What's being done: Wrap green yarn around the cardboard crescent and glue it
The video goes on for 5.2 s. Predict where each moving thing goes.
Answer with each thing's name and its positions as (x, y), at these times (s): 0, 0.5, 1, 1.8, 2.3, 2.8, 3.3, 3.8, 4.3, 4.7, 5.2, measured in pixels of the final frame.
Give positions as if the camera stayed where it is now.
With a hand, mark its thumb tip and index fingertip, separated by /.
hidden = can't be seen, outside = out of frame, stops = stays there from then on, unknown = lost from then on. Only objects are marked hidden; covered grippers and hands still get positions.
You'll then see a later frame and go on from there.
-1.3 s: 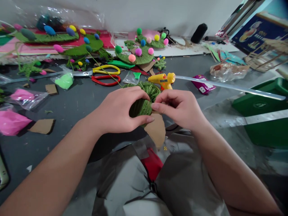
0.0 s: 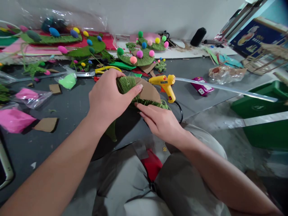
yarn-wrapped cardboard crescent: (129, 86) (128, 86) (129, 88) (142, 108) (133, 93) (112, 88) (136, 99) (137, 99) (126, 87) (134, 94) (141, 104)
loose green yarn: (153, 104) (143, 105) (141, 106) (150, 93) (157, 87) (147, 90) (149, 84) (151, 87) (158, 97) (150, 89) (150, 90)
left hand: (137, 88)/(126, 78) (136, 90)/(128, 74) (140, 91)/(133, 77) (153, 117)/(146, 105) (147, 97)/(142, 91) (122, 74)/(118, 73) (146, 103)/(141, 95) (149, 103)/(142, 94) (134, 84)/(125, 80) (139, 94)/(137, 88) (144, 106)/(145, 98)
right hand: (145, 115)/(136, 106) (150, 109)/(144, 108) (148, 105)/(141, 105) (147, 98)/(152, 99) (151, 96)/(155, 106) (145, 103)/(140, 103) (158, 95)/(146, 94) (152, 96)/(151, 103) (142, 111)/(136, 114) (144, 110)/(142, 111) (151, 102)/(152, 105)

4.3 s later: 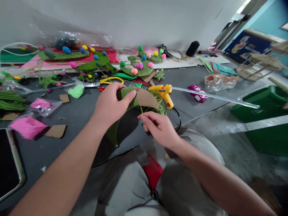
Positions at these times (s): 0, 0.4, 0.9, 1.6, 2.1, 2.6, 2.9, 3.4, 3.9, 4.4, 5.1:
yarn-wrapped cardboard crescent: (128, 96) (136, 103) (142, 111) (145, 113) (141, 106) (131, 99) (130, 98) (145, 106) (155, 102) (134, 84) (126, 78)
loose green yarn: (157, 105) (150, 98) (150, 99) (151, 98) (152, 97) (158, 100) (157, 99) (154, 112) (155, 112) (157, 108) (157, 108)
left hand: (135, 93)/(127, 90) (140, 102)/(138, 97) (145, 113)/(145, 105) (150, 118)/(147, 108) (149, 108)/(142, 101) (141, 95)/(132, 94) (139, 95)/(129, 92) (139, 115)/(164, 89) (138, 112)/(164, 92) (128, 95)/(138, 75) (146, 104)/(143, 110)
right hand: (143, 118)/(138, 120) (144, 117)/(143, 117) (151, 110)/(152, 112) (154, 107)/(155, 110) (150, 110)/(151, 113) (141, 115)/(139, 116) (144, 110)/(140, 117) (163, 95)/(157, 102) (162, 100)/(162, 106) (153, 102)/(151, 105) (147, 104)/(147, 106)

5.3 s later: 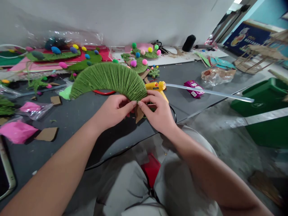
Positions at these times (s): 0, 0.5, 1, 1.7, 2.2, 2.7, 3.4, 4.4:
yarn-wrapped cardboard crescent: (113, 77) (117, 77) (114, 76) (109, 76) (105, 75) (106, 76) (107, 76) (105, 72)
yellow hot glue gun: (158, 87) (158, 87) (158, 87) (173, 84) (161, 104) (156, 105) (157, 105) (173, 95)
left hand: (138, 106)/(134, 112) (138, 108)/(134, 114) (134, 103)/(130, 109) (132, 100)/(129, 106) (131, 100)/(127, 105) (131, 100)/(129, 106) (132, 100)/(129, 106) (130, 99)/(127, 104)
right hand: (141, 104)/(140, 105) (142, 104)/(146, 107) (162, 100)/(167, 104) (167, 92)/(165, 91) (153, 114)/(153, 116) (150, 113)/(150, 114) (151, 113)/(153, 117) (164, 101)/(164, 102)

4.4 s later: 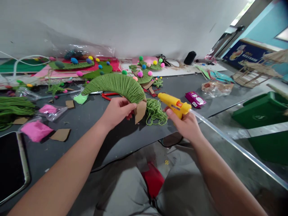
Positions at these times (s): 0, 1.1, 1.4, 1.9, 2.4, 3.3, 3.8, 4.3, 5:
yarn-wrapped cardboard crescent: (119, 83) (93, 71) (93, 71) (102, 74) (114, 81) (118, 82) (90, 78) (90, 76) (131, 91)
loose green yarn: (155, 112) (155, 112) (147, 110) (147, 110) (130, 113) (133, 117) (124, 114) (136, 113) (151, 119)
yellow hot glue gun: (176, 105) (171, 99) stops
left hand: (137, 106)/(134, 111) (118, 93)/(112, 98) (116, 92)/(110, 98) (119, 93)/(114, 96) (116, 91)/(123, 91) (120, 90)/(125, 91) (104, 83)/(106, 82) (114, 96)/(110, 98) (140, 108)/(133, 111)
right hand: (168, 110)/(167, 111) (179, 115)/(188, 120) (162, 119)/(163, 113) (162, 98)/(161, 99) (137, 94)/(138, 98) (140, 103)/(138, 106) (168, 99)/(166, 93) (177, 100)/(177, 95) (155, 123)/(149, 123)

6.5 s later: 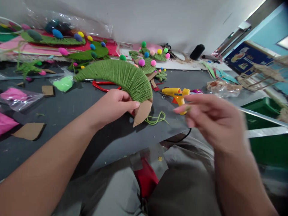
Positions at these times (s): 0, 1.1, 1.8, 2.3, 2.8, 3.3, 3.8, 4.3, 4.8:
yarn-wrapped cardboard crescent: (122, 74) (125, 74) (125, 75) (125, 75) (128, 78) (132, 80) (131, 79) (132, 79) (134, 82)
loose green yarn: (155, 118) (156, 114) (155, 111) (155, 115) (160, 113) (121, 96) stops
left hand: (142, 105)/(137, 112) (150, 108)/(144, 116) (149, 109)/(143, 117) (149, 109)/(143, 118) (151, 112)/(145, 119) (152, 114)/(148, 121) (154, 120)/(153, 118) (152, 114)/(147, 121) (149, 111)/(142, 120)
right hand: (189, 107)/(184, 95) (158, 114)/(157, 112) (159, 110)/(160, 115) (158, 116)/(156, 114) (155, 114)/(162, 112) (154, 114)/(157, 109) (154, 114)/(157, 109) (155, 113)/(158, 109) (165, 106)/(165, 111)

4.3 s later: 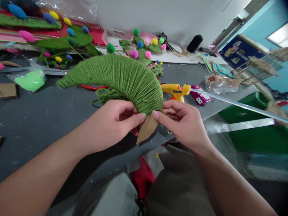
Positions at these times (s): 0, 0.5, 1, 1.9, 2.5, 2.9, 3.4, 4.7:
yarn-wrapped cardboard crescent: (121, 74) (124, 78) (128, 81) (132, 81) (105, 67) (113, 73) (105, 65) (113, 74)
loose green yarn: (107, 96) (108, 94) (107, 92) (100, 96) (138, 122) (135, 121) (127, 122) (159, 115)
left hand: (148, 119)/(142, 128) (144, 115)/(135, 127) (143, 111)/(135, 123) (146, 112)/(141, 124) (137, 96)/(136, 100) (137, 99)/(133, 103) (139, 96)/(135, 99) (144, 111)/(141, 106)
right hand: (152, 117)/(154, 111) (164, 108)/(163, 113) (169, 105)/(165, 110) (159, 106)/(158, 112) (143, 113)/(137, 116) (139, 118)/(134, 115) (135, 108)/(132, 115) (161, 97)/(158, 101)

